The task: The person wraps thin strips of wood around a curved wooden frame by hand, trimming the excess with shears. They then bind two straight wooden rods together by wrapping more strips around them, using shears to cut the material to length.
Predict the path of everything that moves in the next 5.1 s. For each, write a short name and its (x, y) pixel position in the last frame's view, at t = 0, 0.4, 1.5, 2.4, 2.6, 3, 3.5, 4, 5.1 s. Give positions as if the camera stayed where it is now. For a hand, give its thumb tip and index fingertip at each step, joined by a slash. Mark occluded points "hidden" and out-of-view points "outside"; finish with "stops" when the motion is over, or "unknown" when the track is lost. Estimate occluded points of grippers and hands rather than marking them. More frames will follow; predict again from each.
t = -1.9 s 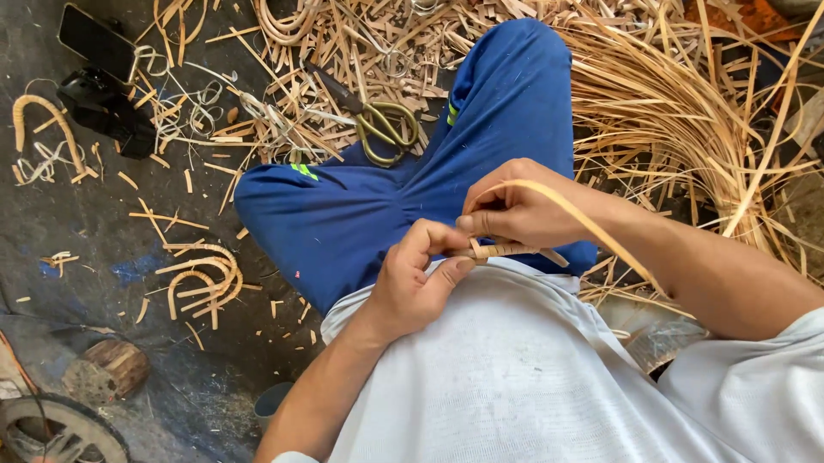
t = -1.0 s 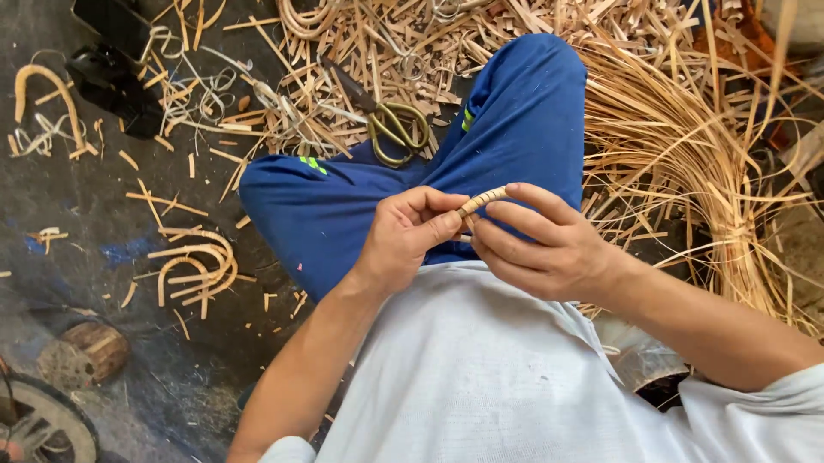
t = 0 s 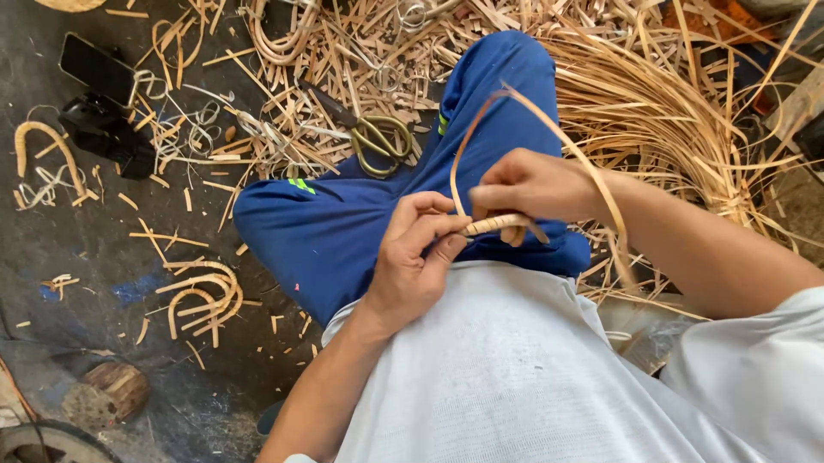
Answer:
U-shaped wooden frame: (492, 224) (475, 192) (504, 233) (495, 226) (493, 225) (490, 222) (493, 227) (507, 206) (480, 187)
long thin wooden strip: (534, 109) (532, 173) (561, 122) (546, 179) (519, 278) (525, 253) (519, 252) (536, 163) hidden
left hand: (461, 237)/(463, 223) (441, 206)/(446, 198) (477, 244)/(478, 225) (462, 223)/(468, 212) (475, 236)/(479, 229) (473, 235)/(469, 216) (474, 235)/(475, 219) (480, 218)/(483, 203) (446, 219)/(451, 204)
right hand: (479, 203)/(490, 225) (669, 120)/(681, 134) (466, 209)/(485, 232) (464, 252)/(452, 242) (469, 226)/(468, 211) (467, 195)/(482, 219) (474, 199)/(482, 196) (529, 232)/(541, 213) unknown

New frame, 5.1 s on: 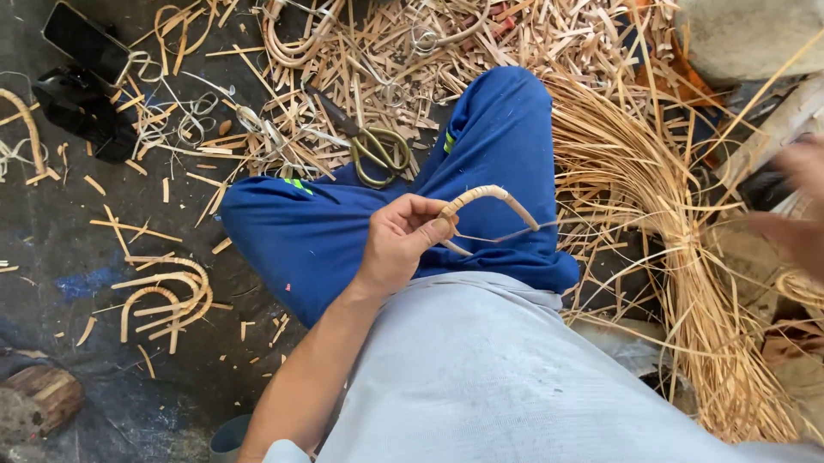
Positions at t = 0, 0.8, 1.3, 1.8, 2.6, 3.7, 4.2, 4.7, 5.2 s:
U-shaped wooden frame: (476, 193) (483, 196) (497, 220) (512, 246) (447, 179) (501, 238) (510, 237) (465, 191) (450, 187)
long thin wooden strip: hidden (517, 300) (570, 266) (578, 235) (542, 235) (552, 246) (586, 225) (552, 201) (503, 254)
left hand: (445, 220)/(449, 209) (464, 217)/(467, 206) (493, 249)/(490, 245) (494, 254)/(492, 239) (414, 204)/(420, 198) (487, 247)/(489, 242) (490, 250)/(492, 230) (433, 214)/(436, 210) (427, 218)/(426, 216)

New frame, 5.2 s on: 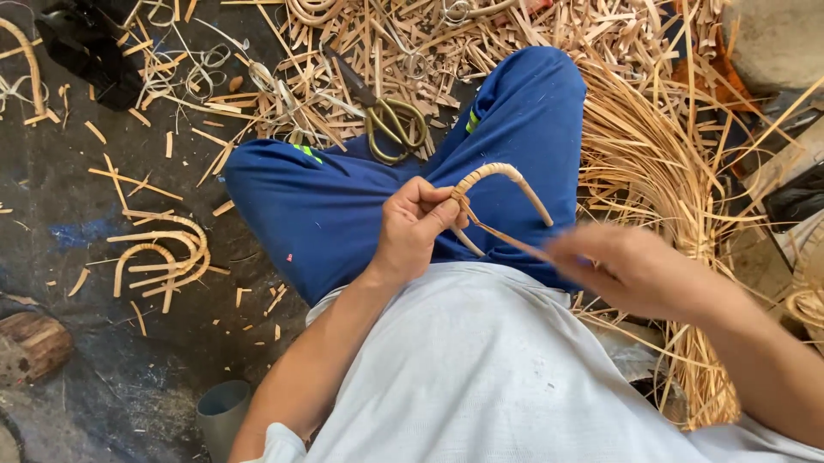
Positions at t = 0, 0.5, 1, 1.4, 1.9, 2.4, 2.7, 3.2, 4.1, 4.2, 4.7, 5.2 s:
U-shaped wooden frame: (482, 172) (513, 203) (525, 224) (541, 225) (498, 177) (460, 163) (455, 172) (474, 180) (453, 246) (451, 250) (450, 275) (443, 255)
long thin wooden strip: (528, 248) (555, 250) (584, 252) (668, 226) (623, 147) (583, 168) (567, 162) (573, 163) (623, 165) (644, 164) (569, 97) (575, 113)
left hand: (453, 202)/(451, 199) (492, 218)/(495, 211) (509, 227)/(498, 219) (516, 232)/(524, 216) (462, 199)/(465, 189) (431, 200)/(434, 195) (433, 206)/(434, 197) (446, 225)/(461, 203) (442, 265)/(450, 242) (438, 263)/(438, 241) (447, 287)/(430, 273) (430, 264)/(418, 240)
right hand: (564, 277)/(546, 264) (503, 241)/(497, 229) (508, 207)/(522, 216) (522, 196)/(524, 216) (766, 158)/(687, 162) (688, 156)/(685, 143) (459, 205)/(462, 178) (462, 226)/(459, 222) (462, 248)/(452, 260) (468, 239)/(455, 250) (480, 238)/(471, 234) (474, 237)/(464, 243)

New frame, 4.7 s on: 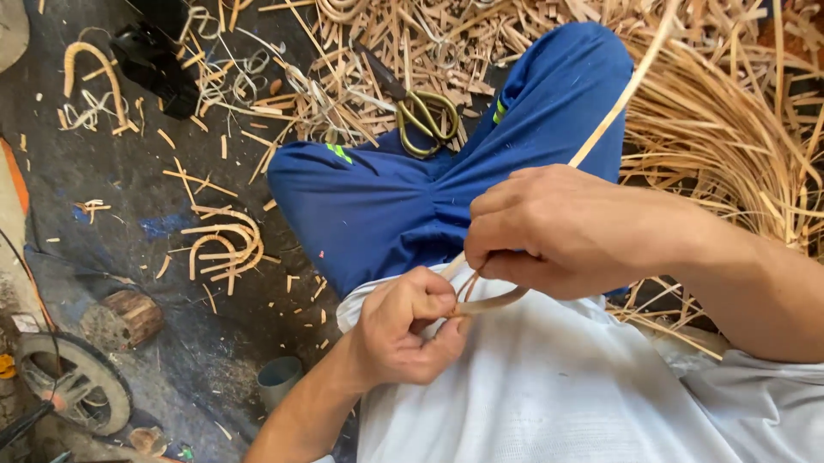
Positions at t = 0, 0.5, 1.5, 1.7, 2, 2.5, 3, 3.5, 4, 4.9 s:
U-shaped wooden frame: (463, 307) (454, 290) (414, 263) (411, 264) (420, 263) (424, 273) (426, 268) (416, 260) (411, 233) (237, 138)
long thin wooden strip: (612, 116) (620, 133) (578, 175) (589, 159) (616, 166) (610, 186) (418, 244) (538, 69) (649, 224) (547, 179)
left hand: (462, 318)/(441, 306) (441, 298)/(426, 275) (409, 274)/(413, 249) (408, 276)/(411, 250) (414, 265)/(424, 248) (410, 267)/(416, 264) (419, 263)/(426, 259) (409, 250)/(415, 249) (404, 237)/(412, 220) (281, 162)/(278, 157)
right hand: (495, 275)/(487, 269) (490, 271)/(481, 273) (472, 292)/(462, 280) (485, 289)/(476, 284) (468, 244)/(464, 245) (451, 241)/(444, 245) (426, 231)/(422, 224) (454, 219)/(457, 208) (492, 239)/(488, 244) (722, 209)/(728, 201)

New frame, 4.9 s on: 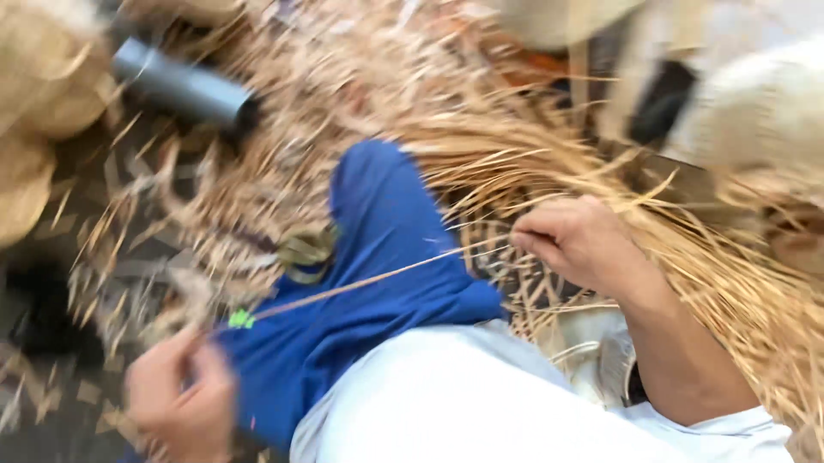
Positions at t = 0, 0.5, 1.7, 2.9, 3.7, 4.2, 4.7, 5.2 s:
U-shaped wooden frame: (165, 338) (105, 330) (221, 371) (165, 351) (221, 350) (318, 359) (297, 396) (250, 434)
long thin wooden strip: (399, 270) (383, 278) (358, 240) (281, 302) hidden hidden hidden (115, 385)
shears with brass-colored handles: (291, 252) (291, 252) (291, 252) (333, 360) (333, 329) (360, 338) (335, 260) (232, 330)
left hand: (199, 344)/(194, 341) (190, 344)/(182, 347) (218, 375)/(216, 370) (162, 360)/(159, 358) (226, 357)/(223, 350) (334, 375)/(327, 353) (293, 403)/(293, 386) (267, 429)/(244, 430)
right hand: (517, 242)/(520, 234) (632, 196)/(630, 196) (433, 250)/(431, 240) (366, 383)/(367, 345) (360, 346)/(347, 291) (412, 346)/(381, 279) (358, 259)/(368, 235) (299, 396)/(306, 386)

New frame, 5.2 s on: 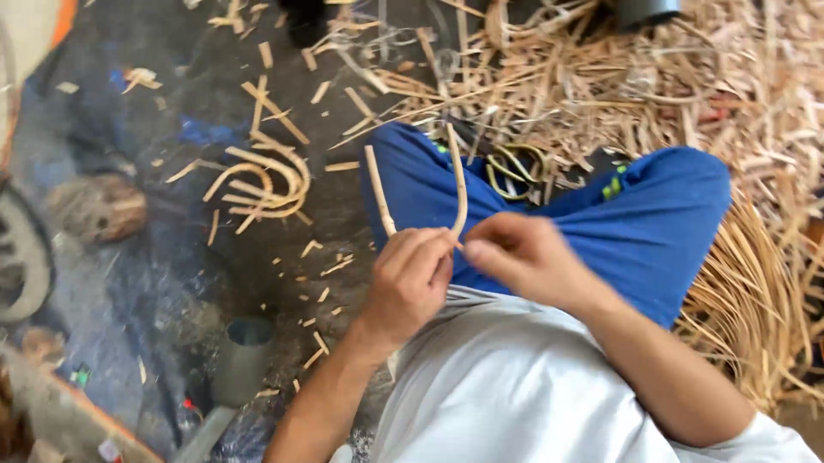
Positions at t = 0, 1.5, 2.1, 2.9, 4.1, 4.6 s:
U-shaped wooden frame: (440, 242) (462, 228) (418, 234) (415, 175) (565, 242) (582, 251)
long thin wooden strip: (444, 105) (444, 105) (444, 105) outside (739, 335) (740, 323)
left hand: (447, 251)/(452, 236) (457, 233)/(461, 218) (414, 239)/(420, 228) (406, 181)/(410, 169) (559, 247)/(566, 234) (574, 260)/(583, 245)
right hand: (475, 252)/(473, 248) (477, 238)/(463, 244) (534, 98)/(539, 93) outside (603, 294)/(582, 291) (601, 282)/(582, 272)

